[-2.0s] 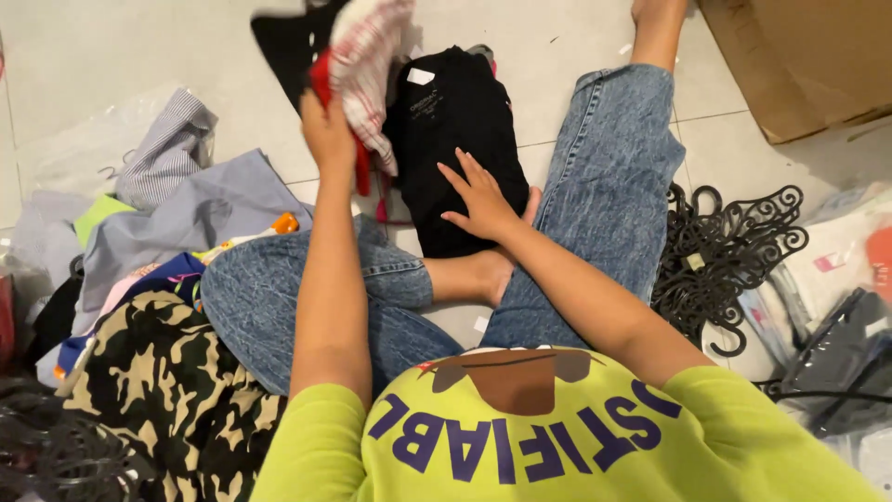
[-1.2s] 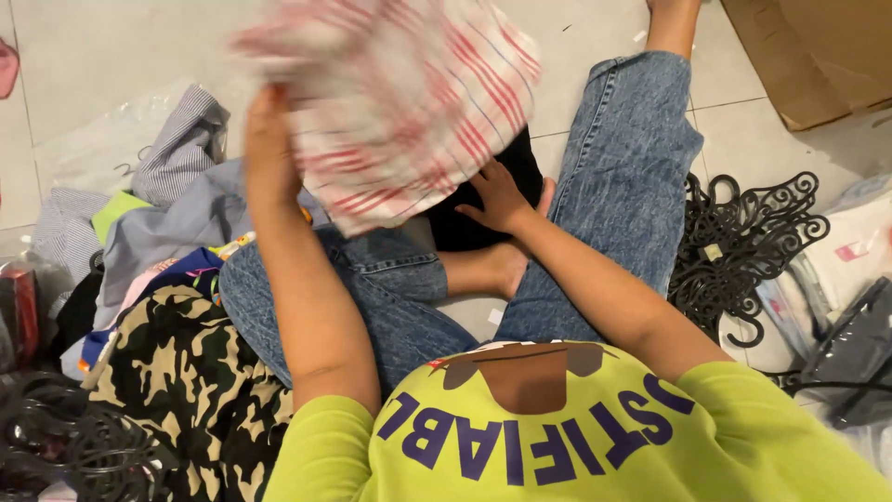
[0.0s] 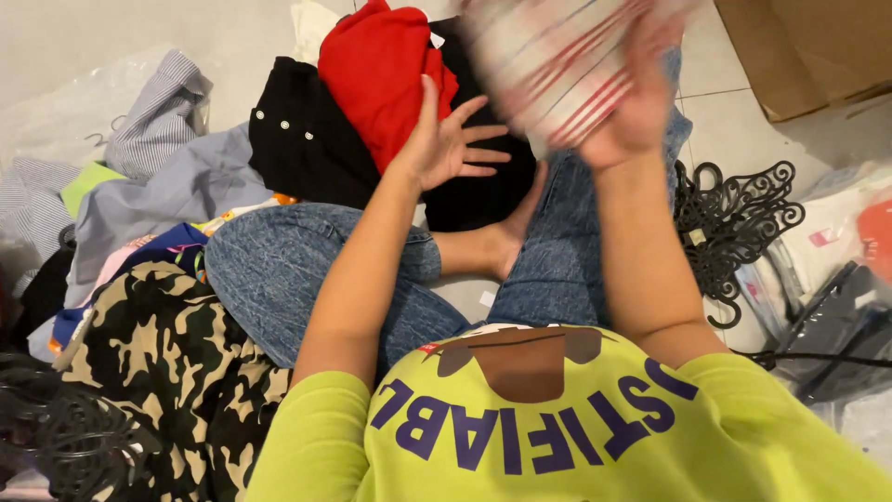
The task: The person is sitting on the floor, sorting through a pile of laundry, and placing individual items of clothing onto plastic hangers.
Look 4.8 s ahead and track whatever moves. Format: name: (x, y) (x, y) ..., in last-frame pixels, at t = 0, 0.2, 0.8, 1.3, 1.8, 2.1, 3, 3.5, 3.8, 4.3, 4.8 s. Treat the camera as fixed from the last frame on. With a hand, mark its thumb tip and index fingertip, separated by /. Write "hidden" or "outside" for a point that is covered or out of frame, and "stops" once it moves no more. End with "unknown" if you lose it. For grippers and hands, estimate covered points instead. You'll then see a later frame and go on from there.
red and white plaid shirt: (564, 63) (414, 150) (465, 122) (453, 160) (449, 184) (584, 129) (474, 134) (480, 144) (480, 167) (487, 182) (486, 177)
ornate black plastic hanger: (715, 234) (715, 234) (715, 234) (715, 234) (715, 234) (715, 234) (715, 234) (715, 234) (715, 234) (715, 234) (717, 189)
left hand: (417, 82)/(490, 98) (419, 96)/(478, 84) (430, 88)/(444, 83) (352, 73)/(327, 42) (369, 103)/(371, 80) (366, 73)/(344, 47) (360, 66)/(434, 71) (328, 72)/(429, 62) (423, 95)/(412, 78) (429, 149)/(401, 117) (427, 145)/(397, 120)
right hand: (638, 38)/(591, 11) (485, 246)/(452, 212) (529, 139)/(521, 130) (590, 112)/(584, 87) (531, 197)/(524, 183) outside/(870, 32) (520, 201)/(544, 92) (497, 267)/(491, 249) (501, 281)/(467, 229) (669, 200)/(734, 191) (689, 188)/(694, 184)

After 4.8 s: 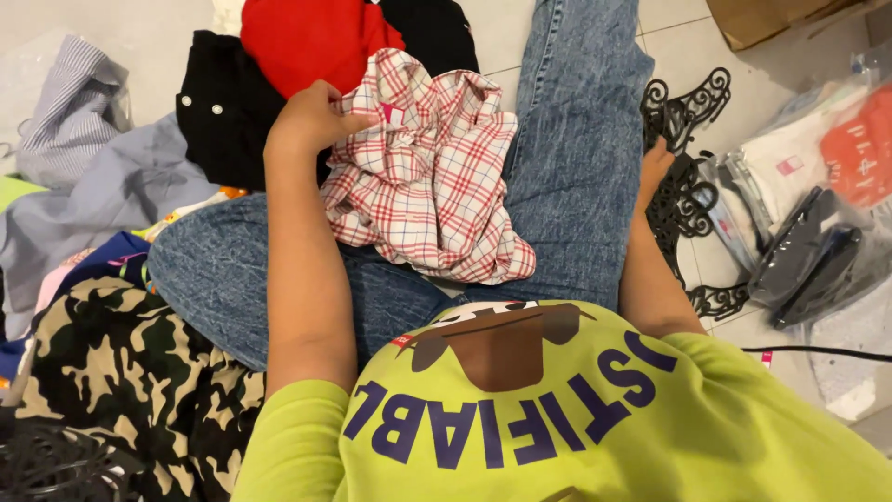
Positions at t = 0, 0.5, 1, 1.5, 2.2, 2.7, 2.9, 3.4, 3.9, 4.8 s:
red and white plaid shirt: (429, 170) (421, 182) (400, 189) (386, 186) (301, 222) (301, 222) (301, 222) (301, 222) (314, 220) (114, 336)
ornate black plastic hanger: (676, 153) (664, 149) (666, 143) outside (351, 132) (374, 128) (364, 149) (359, 164) (373, 187) (279, 117)
left hand: (373, 132)/(337, 107) (349, 149)/(354, 126) (326, 113)/(325, 114) (287, 52)/(265, 46) (391, 137)/(381, 108) (487, 190)/(461, 136) (448, 147)/(420, 123) (451, 195)/(446, 133) (327, 102)/(326, 106) (294, 109)/(321, 110)
right hand: (656, 142)/(660, 136) (658, 145)/(695, 151) (690, 136)/(702, 124) outside (457, 113)/(476, 56) (496, 96)/(505, 117) (490, 89)/(487, 111) (492, 135)/(550, 55) (532, 109)/(534, 98) (463, 56)/(461, 45)

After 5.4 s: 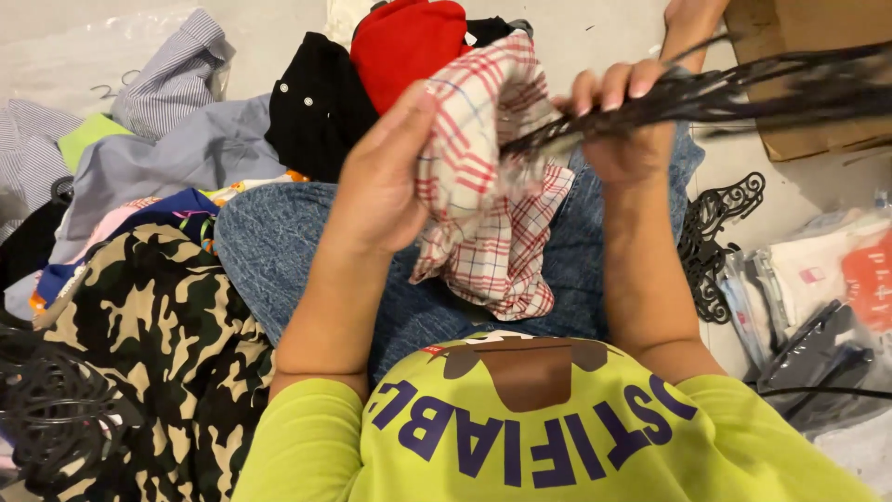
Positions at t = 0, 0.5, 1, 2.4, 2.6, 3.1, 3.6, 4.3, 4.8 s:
red and white plaid shirt: (485, 167) (482, 166) (484, 191) (476, 199) (481, 201) stops
ornate black plastic hanger: (669, 95) (547, 108) (538, 129) (465, 105) stops
left hand: (432, 102)/(472, 88) (350, 57)/(407, 55) (424, 73)/(420, 84) (375, 84)/(393, 90) (370, 98)/(371, 73) (367, 105)/(369, 82) (368, 104)/(371, 80) stops
right hand: (643, 118)/(641, 93) (578, 115)/(572, 98) (580, 139)/(580, 124) (481, 151)/(481, 132) (466, 156)/(464, 136) (462, 157)/(461, 151) (470, 165)/(473, 161) (477, 156)/(479, 150) (482, 151)/(481, 145)

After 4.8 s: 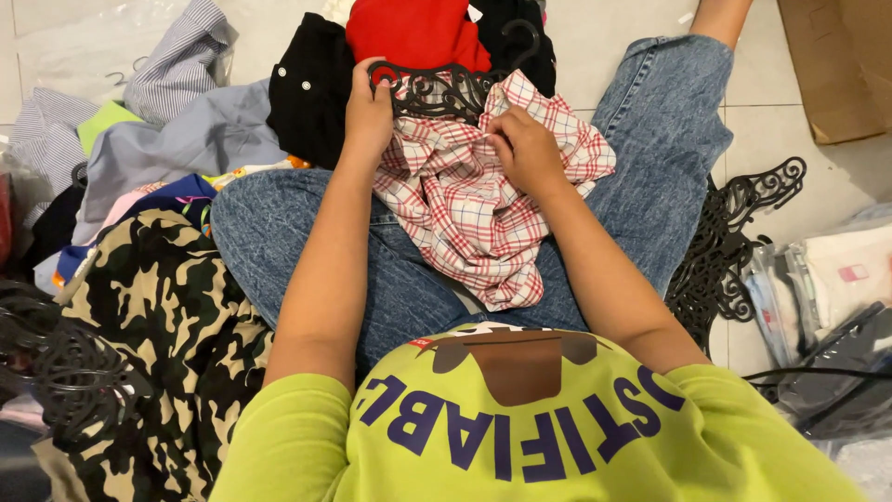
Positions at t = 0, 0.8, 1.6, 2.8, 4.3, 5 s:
left hand: (382, 87)/(383, 62) (482, 150)/(482, 123) (478, 139)/(482, 129) (481, 136)/(481, 130) (478, 146)/(484, 136) (476, 144)/(481, 134)

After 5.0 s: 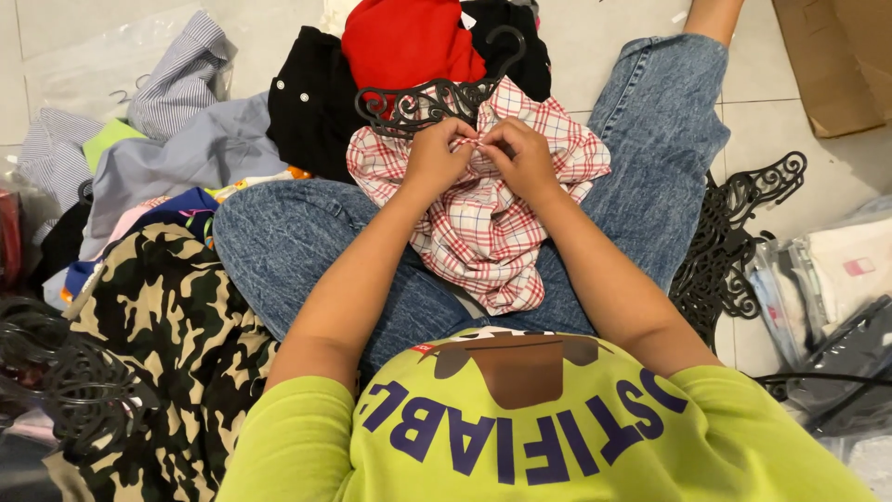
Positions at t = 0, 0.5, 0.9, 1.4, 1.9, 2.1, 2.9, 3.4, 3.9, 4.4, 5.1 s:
ornate black plastic hanger: (463, 103) (463, 103) (463, 103) (463, 103) (463, 103) (460, 104) (495, 98) (493, 100) (498, 103) (498, 106) (495, 112)
left hand: (470, 150)/(475, 140) (470, 147)/(473, 138) (478, 146)/(477, 140) (475, 151)/(474, 143) (392, 128)/(353, 151) (419, 142)/(380, 160) (372, 90)/(377, 82) (378, 85)/(384, 82) (375, 83)/(382, 80) (349, 48)/(370, 74) (405, 78)/(384, 66)
right hand: (479, 147)/(484, 144) (480, 144)/(483, 143) (485, 136)/(490, 136) (479, 141)/(483, 141) (509, 116)/(520, 93) (510, 117)/(529, 84) (564, 119)/(561, 92) (584, 127)/(563, 114) (573, 132)/(557, 105) (554, 150)/(552, 107) (561, 153)/(562, 142)

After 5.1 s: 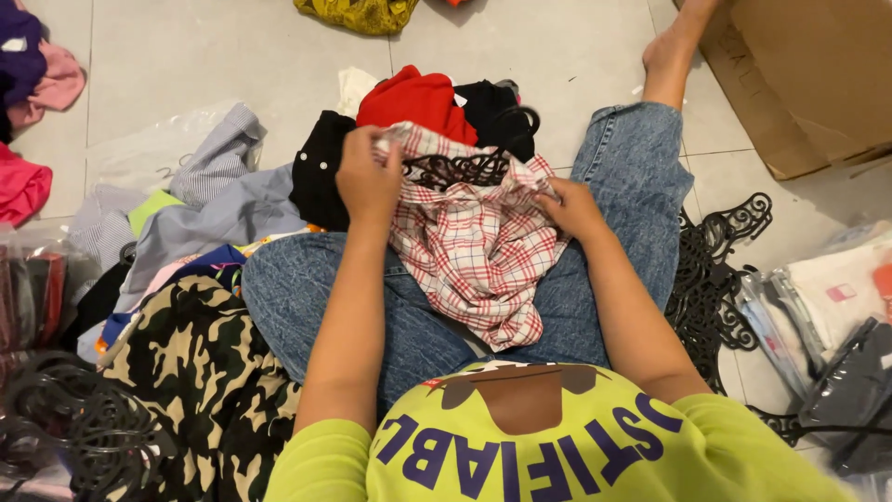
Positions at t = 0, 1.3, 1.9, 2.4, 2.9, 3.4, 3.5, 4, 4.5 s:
red and white plaid shirt: (471, 234) (472, 229) (476, 234) (469, 221) (477, 182) (473, 190) (469, 193) (468, 190) (461, 202)
ornate black plastic hanger: (474, 167) (464, 162) (469, 160) (481, 145) (527, 102) (535, 124) (521, 139) (507, 133) (497, 141)
left hand: (396, 145)/(379, 136) (392, 171)/(382, 181) (416, 168)/(419, 172) (399, 162)/(381, 147) (399, 158)/(391, 150) (370, 158)/(373, 109) (364, 147)/(374, 116) (374, 136)/(380, 128) (330, 130)/(334, 151)
right hand: (538, 201)/(538, 192) (543, 175)/(548, 161) (541, 177)/(546, 165) (551, 170)/(560, 159) (580, 160)/(589, 155) (564, 172)/(576, 161) (558, 176)/(572, 163) stops

